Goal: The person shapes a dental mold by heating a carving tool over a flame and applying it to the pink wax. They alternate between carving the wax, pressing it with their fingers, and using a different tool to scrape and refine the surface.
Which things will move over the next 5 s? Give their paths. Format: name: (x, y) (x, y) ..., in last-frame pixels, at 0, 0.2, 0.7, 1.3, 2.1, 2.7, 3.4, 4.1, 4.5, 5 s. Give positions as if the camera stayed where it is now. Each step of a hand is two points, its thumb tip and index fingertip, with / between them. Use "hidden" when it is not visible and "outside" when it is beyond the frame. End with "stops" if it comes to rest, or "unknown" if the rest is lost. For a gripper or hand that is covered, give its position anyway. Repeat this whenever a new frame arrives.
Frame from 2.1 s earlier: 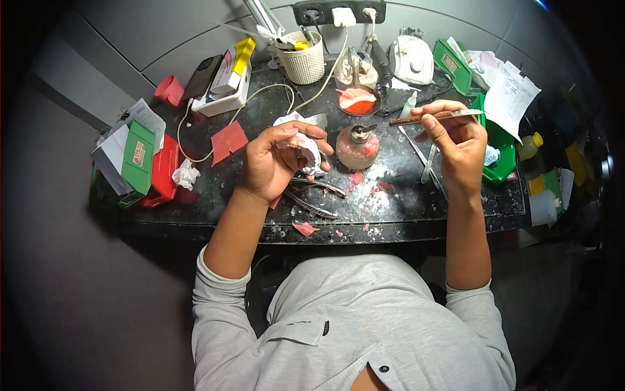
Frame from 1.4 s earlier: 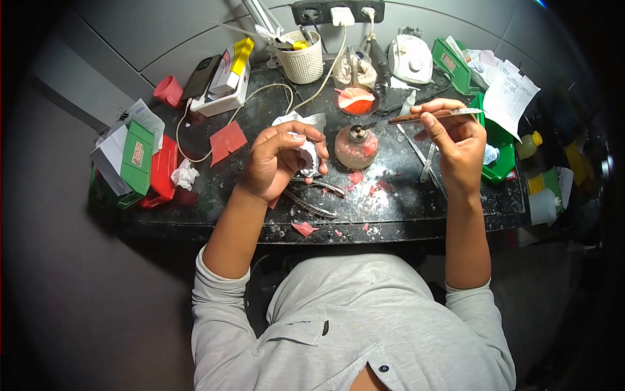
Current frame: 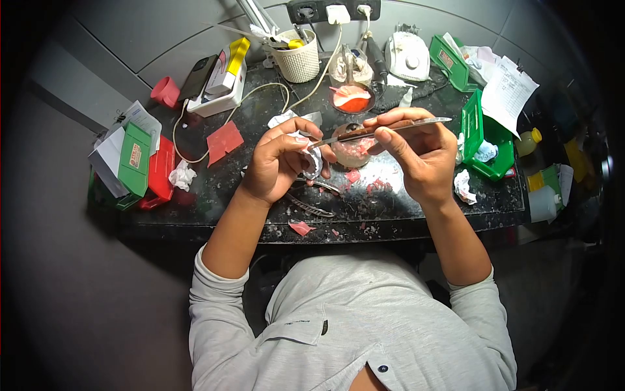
white dental mold with pink wax: (310, 159) (310, 159) (306, 157) (311, 154) (321, 160) (326, 150) (307, 127) (310, 130) (312, 135) (318, 145)
wax knife with brown wooden handle: (379, 131) (379, 131) (402, 119) (427, 124) (356, 178) (376, 159) (452, 100) (417, 109) (424, 116) (397, 136)
left hand: (297, 135)/(315, 131) (297, 138)/(315, 131) (298, 135)/(315, 130) (294, 127)/(320, 132) (313, 147)/(334, 137) (293, 123)/(333, 122) (321, 153)/(301, 99) (322, 155)/(306, 104) (328, 160)/(312, 111) (330, 172)/(319, 126)
right hand: (379, 132)/(380, 116) (381, 130)/(379, 116) (414, 116)/(413, 104) (432, 114)/(425, 100) (347, 177)/(334, 159) (368, 163)/(359, 139) (444, 100)/(447, 79) (421, 113)/(426, 99) (437, 113)/(438, 99) (416, 139)/(418, 120)

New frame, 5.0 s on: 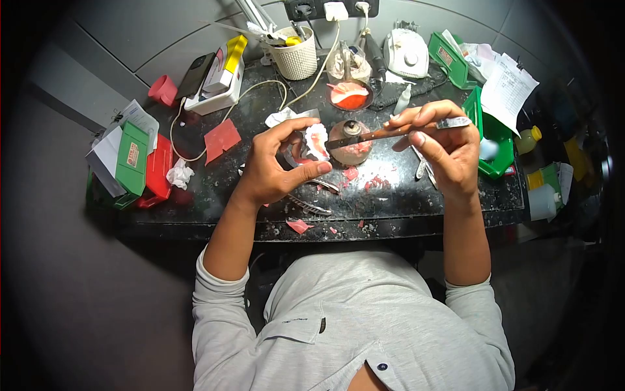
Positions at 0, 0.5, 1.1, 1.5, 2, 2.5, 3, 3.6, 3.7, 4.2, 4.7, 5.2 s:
white dental mold with pink wax: (316, 142) (318, 145) (316, 140) (325, 157) (329, 175) (331, 178) (325, 153) (320, 145) stops
wax knife with brown wooden handle: (395, 132) (389, 137) (395, 139) (396, 155) (370, 184) (363, 195) (407, 119) (414, 106) (415, 104) (412, 115) (395, 137) (395, 140)
left hand: (328, 169)/(317, 123) (330, 171)/(320, 128) (325, 160)/(318, 123) (324, 180)/(327, 140) (331, 192)/(342, 153) (332, 195)/(343, 161) (326, 181)/(328, 131) (325, 171)/(322, 124) (325, 171)/(322, 124) (326, 169)/(326, 125) (326, 170)/(324, 130) (326, 165)/(324, 131)
right hand: (415, 135)/(417, 116) (401, 141)/(403, 124) (413, 143)/(413, 125) (387, 159)/(373, 141) (356, 182)/(339, 171) (355, 193)/(340, 179) (402, 128)/(391, 109) unknown

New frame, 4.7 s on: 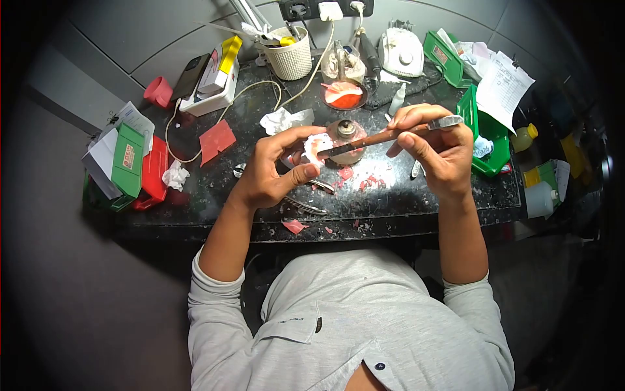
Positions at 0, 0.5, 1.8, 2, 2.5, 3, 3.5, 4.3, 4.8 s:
wax knife with brown wooden handle: (389, 136) (389, 139) (398, 119) (385, 130) (382, 129) (384, 132) (403, 112) (392, 124) (385, 130)
right hand: (403, 136)/(402, 120) (400, 142)/(399, 127) (416, 111)/(413, 102) (401, 122)/(397, 111) (397, 124)/(393, 113) (398, 126)/(394, 115) (415, 108)/(413, 99) (405, 121)/(403, 109) (397, 128)/(391, 117)

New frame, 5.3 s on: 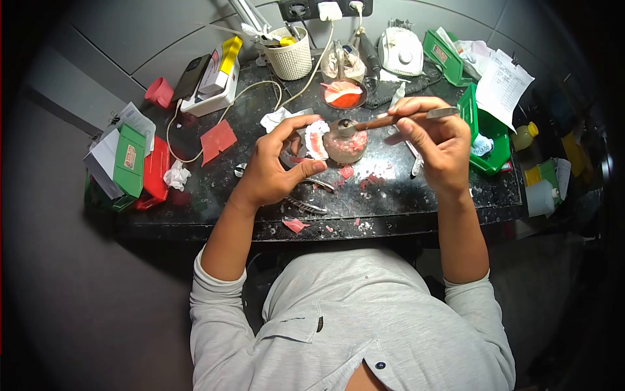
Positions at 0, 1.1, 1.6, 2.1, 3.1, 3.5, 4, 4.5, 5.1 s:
wax knife with brown wooden handle: (390, 121) (381, 124) (380, 128) (383, 126) (410, 101) (406, 112) (381, 125) stops
left hand: (326, 167)/(317, 119) (329, 172)/(322, 123) (329, 172)/(321, 124) (329, 172)/(323, 122) (317, 154)/(313, 110) (318, 152)/(308, 110) (321, 155)/(313, 114) stops
right hand: (404, 118)/(400, 106) (394, 118)/(390, 108) (392, 120)/(388, 111) (391, 121)/(387, 113) (418, 99)/(421, 90) (416, 107)/(418, 98) (384, 126)/(387, 112) (387, 120)/(390, 108) (386, 128)/(389, 111)

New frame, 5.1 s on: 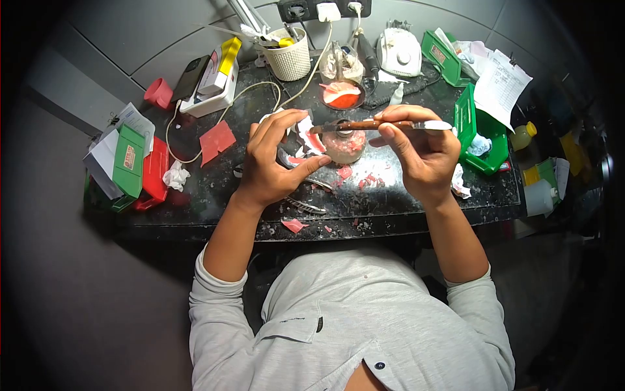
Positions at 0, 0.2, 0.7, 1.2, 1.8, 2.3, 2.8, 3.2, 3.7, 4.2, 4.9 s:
wax knife with brown wooden handle: (377, 125) (376, 125) (377, 124) (379, 123) (403, 107) (379, 118) (377, 118) (377, 120) (379, 118) (381, 114) (401, 109)
left hand: (322, 157)/(306, 112) (322, 158)/(304, 112) (322, 161)/(310, 114) (322, 164)/(315, 116) (320, 158)/(311, 111) (326, 168)/(318, 117) (327, 169)/(320, 120) (326, 168)/(320, 121) (325, 168)/(319, 117) (326, 170)/(322, 119) (318, 161)/(317, 114)
right hand: (384, 128)/(387, 112) (384, 128)/(385, 112) (387, 125)/(387, 112) (390, 123)/(389, 111) (415, 100)/(411, 94) (395, 109)/(389, 102) (392, 111)/(387, 105) (392, 111)/(387, 106) (398, 110)/(392, 104) (400, 107)/(392, 104) (418, 98)/(413, 97)

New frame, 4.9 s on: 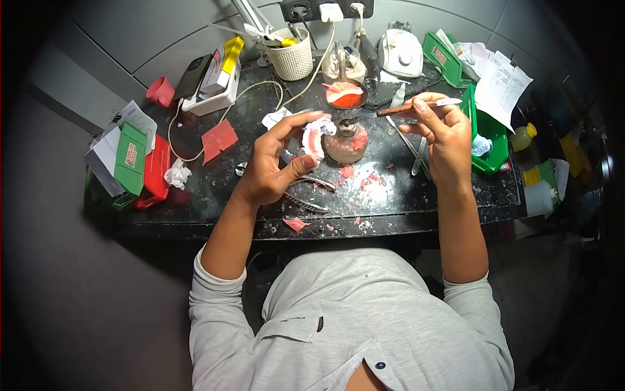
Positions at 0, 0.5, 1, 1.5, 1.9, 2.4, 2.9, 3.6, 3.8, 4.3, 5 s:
wax knife with brown wooden handle: (402, 109) (401, 109) (387, 117) (385, 117) (384, 117) (384, 118) (385, 122) stops
right hand: (419, 98)/(415, 97) (415, 99)/(413, 97) (405, 114)/(399, 102) unknown

